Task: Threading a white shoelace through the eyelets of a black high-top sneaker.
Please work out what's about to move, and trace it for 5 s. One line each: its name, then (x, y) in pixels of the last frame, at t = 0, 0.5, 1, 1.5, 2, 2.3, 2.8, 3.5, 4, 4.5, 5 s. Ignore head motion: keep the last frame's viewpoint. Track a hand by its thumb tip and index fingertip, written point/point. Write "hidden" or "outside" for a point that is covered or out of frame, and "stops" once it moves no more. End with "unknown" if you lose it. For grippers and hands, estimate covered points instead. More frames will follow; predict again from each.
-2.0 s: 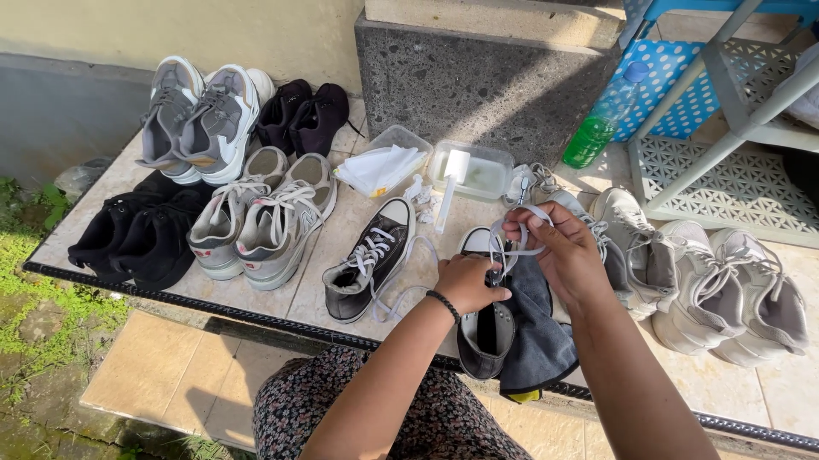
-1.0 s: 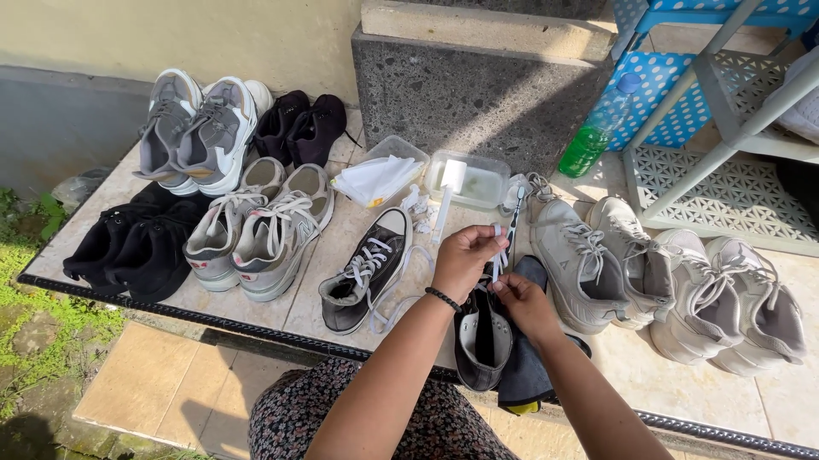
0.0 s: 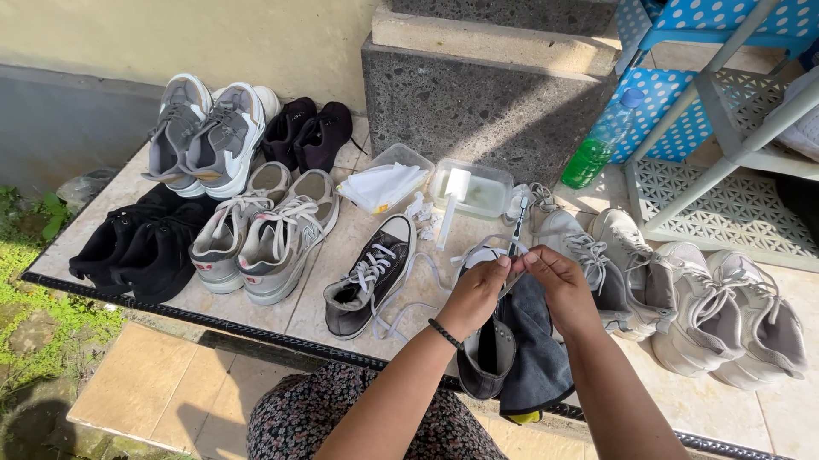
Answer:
white shoelace: (509, 266) (507, 259) (483, 249) (472, 266) (504, 256) (505, 277) (523, 283) (495, 292) (478, 294) stops
left hand: (508, 254)/(521, 264) (492, 218)/(500, 217) (435, 186)/(442, 178) (483, 224)/(478, 212) (493, 234)/(488, 231) (510, 249)/(506, 251) (492, 307)/(473, 304) (464, 314)/(468, 299) (459, 313)/(467, 293) stops
right hand: (530, 252)/(516, 267) (527, 276)/(520, 295) (532, 297)/(525, 308) (509, 272)/(516, 247) (517, 270)/(518, 246) (518, 264)/(516, 251) (542, 236)/(548, 232) (491, 278)/(489, 277) (481, 302)/(483, 300) stops

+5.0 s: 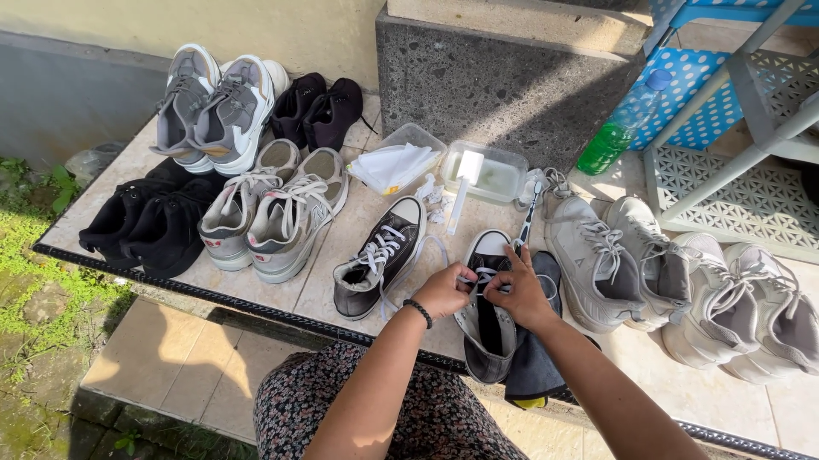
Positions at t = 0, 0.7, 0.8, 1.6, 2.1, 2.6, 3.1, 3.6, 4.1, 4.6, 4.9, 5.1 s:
white shoelace: (481, 281) (483, 279) (484, 280) (491, 281) (473, 279) (471, 278) (468, 282) (479, 284) (479, 285) (477, 282) (482, 263) (478, 260)
left hand: (462, 300)/(473, 281) (460, 275)/(463, 263) (455, 266)/(459, 255) (468, 296)/(472, 284) (451, 279)/(447, 281) (441, 272)/(444, 261) (460, 293)/(459, 294) (465, 294)/(468, 282) (460, 295)/(466, 292) (466, 275)/(459, 276) (486, 262)/(485, 267) (485, 242)/(496, 244)
right hand: (485, 293)/(485, 290) (491, 297)/(501, 261) (498, 299)/(506, 264) (517, 285)/(511, 261) (493, 304)/(506, 253) (508, 285)/(515, 267) (512, 312)/(502, 269) (497, 298)/(504, 270) (499, 297)/(501, 278) (500, 298)/(500, 281) (490, 282)/(487, 259) (479, 276)/(475, 274)

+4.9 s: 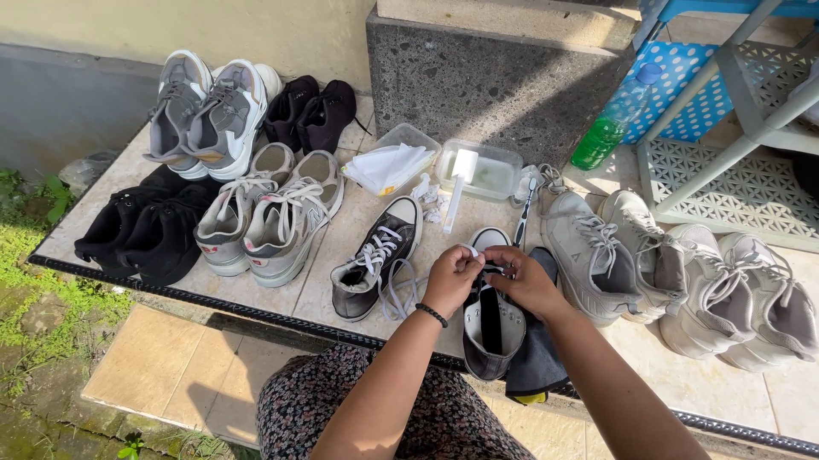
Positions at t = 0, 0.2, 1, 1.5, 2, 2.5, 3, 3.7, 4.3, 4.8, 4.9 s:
white shoelace: (477, 259) (473, 257) (498, 251) (476, 253) (497, 260) (494, 278) (496, 280) (497, 280) (497, 281) (524, 273) (537, 265)
left hand: (481, 259)/(480, 264) (479, 238)/(490, 241) (487, 269)/(488, 287) (453, 266)/(434, 236) (487, 263)/(488, 261) (482, 284)/(489, 284) (496, 288)/(495, 287) (497, 293)/(496, 293) (497, 294)/(496, 292) (485, 301)/(488, 286) (486, 303)/(485, 285)
right hand: (486, 278)/(482, 256) (475, 273)/(470, 271) (508, 219)/(490, 226) (530, 208)/(507, 202) (490, 285)/(494, 268) (509, 297)/(503, 282) (514, 299)/(506, 281) (511, 298)/(511, 280) (507, 295)/(504, 292) (565, 249)/(559, 250) (611, 224)/(606, 226)

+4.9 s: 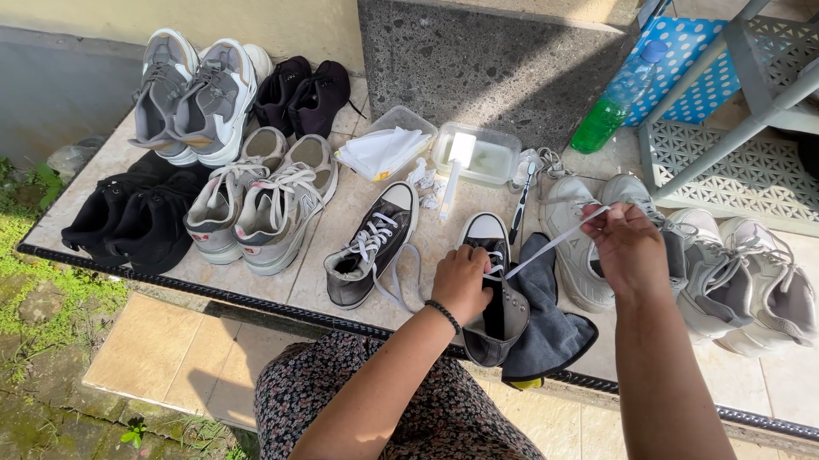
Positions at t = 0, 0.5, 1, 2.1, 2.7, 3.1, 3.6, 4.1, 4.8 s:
white shoelace: (537, 252) (499, 273) (524, 266) (505, 268) (512, 269) (514, 268) (512, 266) stops
left hand: (485, 290)/(484, 272) (486, 298)/(466, 282) (481, 304)/(465, 300) (479, 275)/(476, 272) (493, 277)/(490, 277) (498, 275)/(495, 278) (490, 278)/(489, 275) (490, 296)/(469, 268) (479, 270)/(471, 272)
right hand: (614, 210)/(608, 212) (512, 284)/(508, 269) (597, 223)/(596, 222) (512, 273)/(511, 265) (507, 280)/(507, 272) (507, 276)/(507, 271) (515, 270)/(514, 275) (512, 272)/(514, 262) (513, 269)/(515, 261)

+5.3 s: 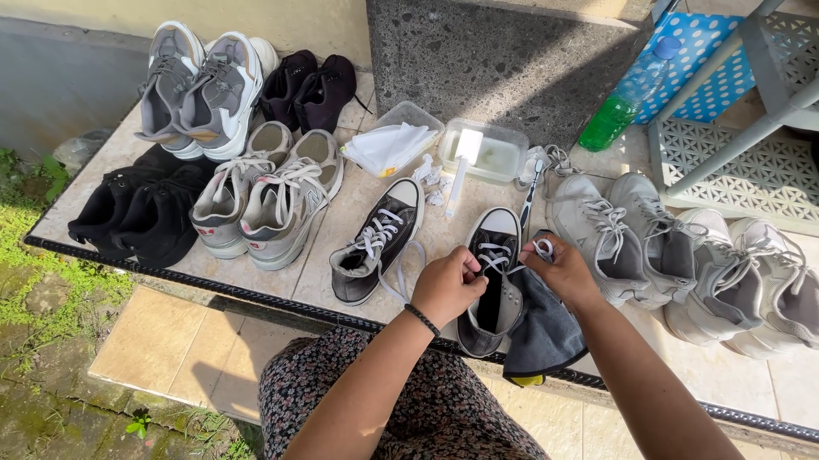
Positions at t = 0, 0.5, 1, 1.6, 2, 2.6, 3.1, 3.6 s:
white shoelace: (513, 259) (518, 244) (527, 233) (515, 244) (526, 239) (502, 212) (507, 233) (527, 223)
left hand: (483, 282)/(475, 273) (489, 257)/(485, 242) (505, 262)/(509, 242) (515, 252)/(507, 257) (531, 224)/(523, 229) (477, 149)/(484, 151) (506, 226)/(503, 230) (512, 248)/(506, 260)
right hand: (523, 254)/(523, 248) (532, 220)/(516, 216) (543, 206)/(524, 209) (533, 232)/(535, 200) (515, 245)/(507, 251) (525, 257)/(522, 261) (518, 221)/(509, 223) (560, 179)/(550, 179)

